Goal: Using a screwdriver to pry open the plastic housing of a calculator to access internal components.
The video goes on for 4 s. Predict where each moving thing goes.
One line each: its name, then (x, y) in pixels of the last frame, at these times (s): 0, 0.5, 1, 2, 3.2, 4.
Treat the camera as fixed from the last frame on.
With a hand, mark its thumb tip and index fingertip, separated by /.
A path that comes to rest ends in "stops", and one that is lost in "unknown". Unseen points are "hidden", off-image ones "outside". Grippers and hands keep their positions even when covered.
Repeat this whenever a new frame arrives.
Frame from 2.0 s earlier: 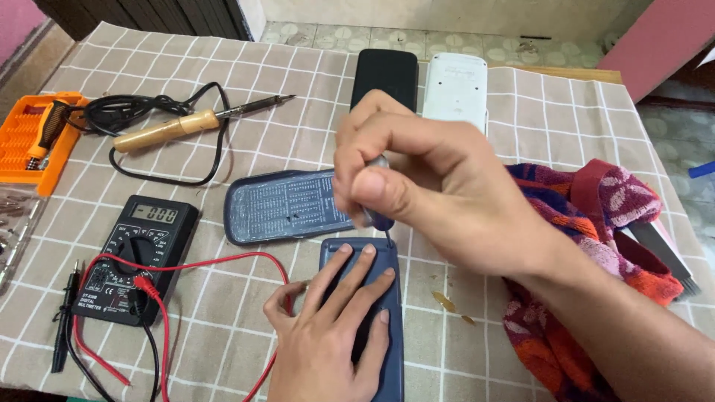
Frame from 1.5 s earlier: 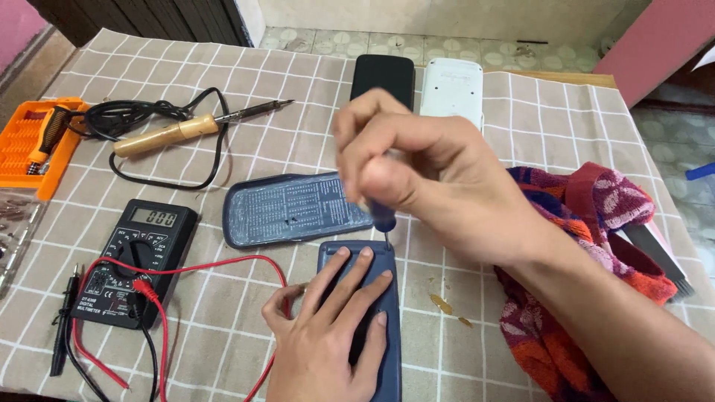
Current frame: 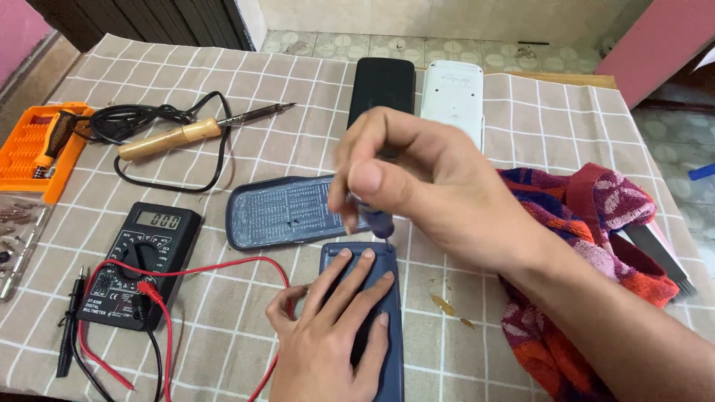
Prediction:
blue and grey screwdriver: (377, 217) (383, 190) (375, 196) (368, 193) (436, 151) (435, 139)
left hand: (382, 317)/(392, 279) (382, 317)/(392, 279) (392, 303)/(390, 278) (397, 315)/(394, 275) (407, 324)/(389, 279) (401, 356)/(375, 279)
right hand: (355, 171)/(363, 180) (349, 183)/(330, 188) (336, 180)/(326, 166) (329, 214)/(327, 195) (391, 160)/(381, 146) (406, 86)/(401, 109)

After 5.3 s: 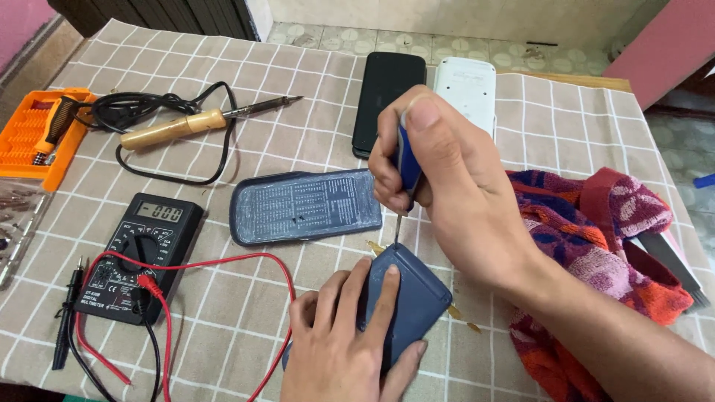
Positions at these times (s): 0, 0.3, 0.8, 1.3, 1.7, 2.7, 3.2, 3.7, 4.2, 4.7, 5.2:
blue and grey screwdriver: (409, 173) (411, 174) (411, 172) (415, 204) (422, 172) (426, 173) (434, 186) (405, 190) (408, 210) (418, 202) (423, 173)
right hand: (418, 107)/(386, 159) (418, 108)/(388, 159) (421, 107)/(389, 157) (411, 157)/(403, 217) (438, 90)/(410, 146) (447, 99)/(420, 147) (434, 135)/(432, 186) (394, 120)/(386, 141) (385, 141)/(382, 199) (407, 116)/(407, 193) (448, 67)/(408, 123)

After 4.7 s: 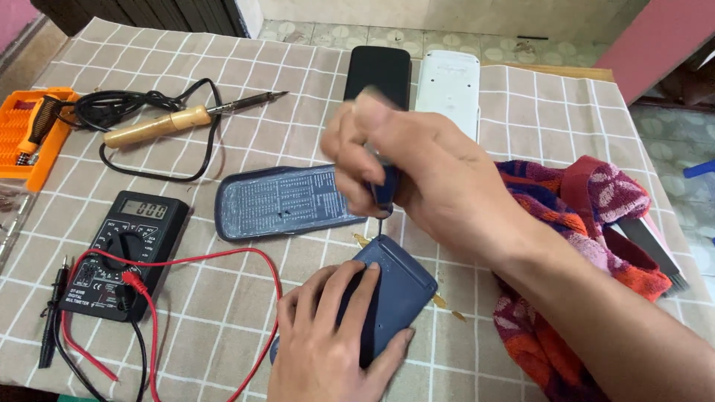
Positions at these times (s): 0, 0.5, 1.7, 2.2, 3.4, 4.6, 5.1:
blue and grey screwdriver: (384, 188) (393, 161) (368, 176) (373, 188) (379, 169) (382, 159) (380, 158)
right hand: (369, 102)/(375, 180) (410, 54)/(378, 111) (369, 111)/(327, 123) (357, 136)/(323, 161) (364, 127)/(354, 128) (359, 116)/(356, 75) (381, 113)/(357, 79)

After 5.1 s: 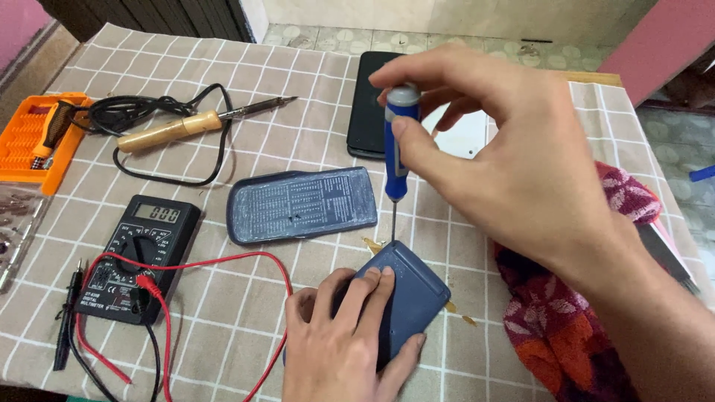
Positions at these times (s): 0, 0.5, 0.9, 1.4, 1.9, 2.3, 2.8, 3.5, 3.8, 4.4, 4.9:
blue and grey screwdriver: (397, 165) (399, 166) (406, 169) (406, 167) (401, 165) (402, 170) (404, 176) (290, 199) (304, 187) (321, 172) (339, 130)
dark blue calculator: (370, 322) (369, 321) (369, 321) (368, 321) (368, 321) (368, 322) (368, 321) (373, 317) (371, 316) (363, 318) (365, 339)
left hand: (420, 337)/(388, 271) (420, 338)/(389, 271) (419, 337)/(389, 271) (420, 338)/(390, 272) (419, 338)/(389, 273) (420, 338)/(390, 272) (421, 337)/(390, 271) (422, 339)/(386, 271) (421, 339)/(383, 272) (429, 348)/(377, 273) (363, 318)/(360, 310)
right hand: (398, 121)/(375, 88) (383, 129)/(375, 90) (383, 128)/(399, 93) (399, 131)/(378, 83) (394, 140)/(374, 92) (377, 142)/(364, 111) (373, 144)/(364, 111) (335, 193)/(338, 174) (295, 140)/(326, 150) (324, 142)/(333, 130) (346, 120)/(357, 154)

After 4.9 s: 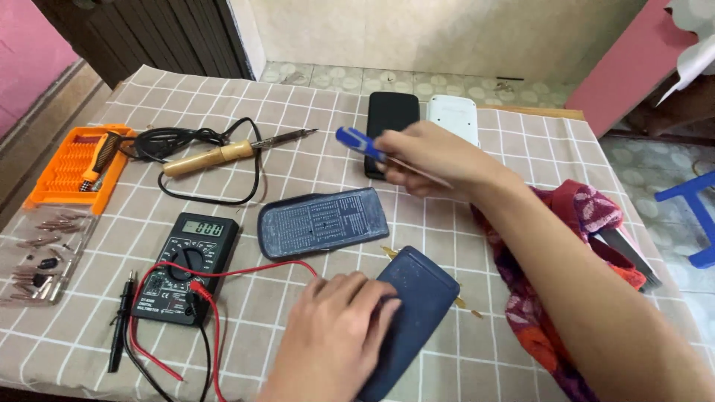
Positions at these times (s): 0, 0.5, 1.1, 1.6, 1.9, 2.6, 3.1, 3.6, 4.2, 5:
blue and grey screwdriver: (378, 153) (483, 171) (447, 200) (447, 197) (452, 193) (459, 188) (459, 195) (460, 193) (461, 195) (469, 201)
dark blue calculator: (399, 322) (392, 316) (390, 310) (390, 310) (390, 310) (392, 307) stops
left hand: (397, 303)/(393, 299) (396, 241)/(404, 244) (383, 245)/(393, 253) (395, 241)/(395, 253) (400, 240)/(398, 249) (405, 236)/(397, 245) (410, 236)/(399, 238) (305, 219)/(299, 221) (302, 224)/(302, 226) (315, 222)/(308, 221)
right hand: (377, 146)/(388, 172) (489, 170)/(489, 190) (449, 198)/(452, 225) (446, 200)/(431, 219) (449, 196)/(429, 211) (449, 198)/(443, 189) (442, 201)/(443, 206) (443, 199)/(444, 204) (446, 201)/(444, 205) (455, 186)/(448, 209)

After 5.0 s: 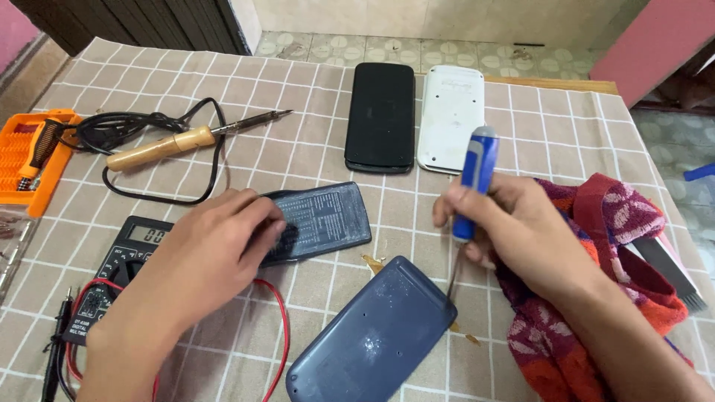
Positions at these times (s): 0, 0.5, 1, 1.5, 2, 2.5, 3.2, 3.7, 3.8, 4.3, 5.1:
blue and grey screwdriver: (468, 210) (518, 193) (545, 209) (542, 211) (550, 233) (556, 236) (541, 292) (503, 281) (508, 293) (504, 296) (477, 314)
dark blue calculator: (372, 336) (365, 336) (361, 331) (360, 330) (359, 332) (360, 331) (359, 332) (359, 333) (361, 328) (358, 322) (355, 320)
left hand: (280, 231)/(275, 227) (423, 353)/(425, 297) (414, 341)/(432, 304) (410, 343)/(433, 306) (410, 348)/(434, 305) (409, 350)/(434, 305) (410, 344)/(434, 307) (419, 358)/(428, 307) (427, 354)/(427, 297) (487, 309)/(504, 297) (486, 315)/(462, 304)
right hand: (451, 188)/(443, 216) (526, 156)/(522, 153) (595, 138)/(555, 220) (592, 155)/(552, 230) (597, 192)/(554, 267) (605, 194)/(555, 271) (576, 275)/(538, 311) (591, 241)/(548, 307) (584, 254)/(541, 313) (576, 286)/(559, 348) (547, 342)/(465, 328)

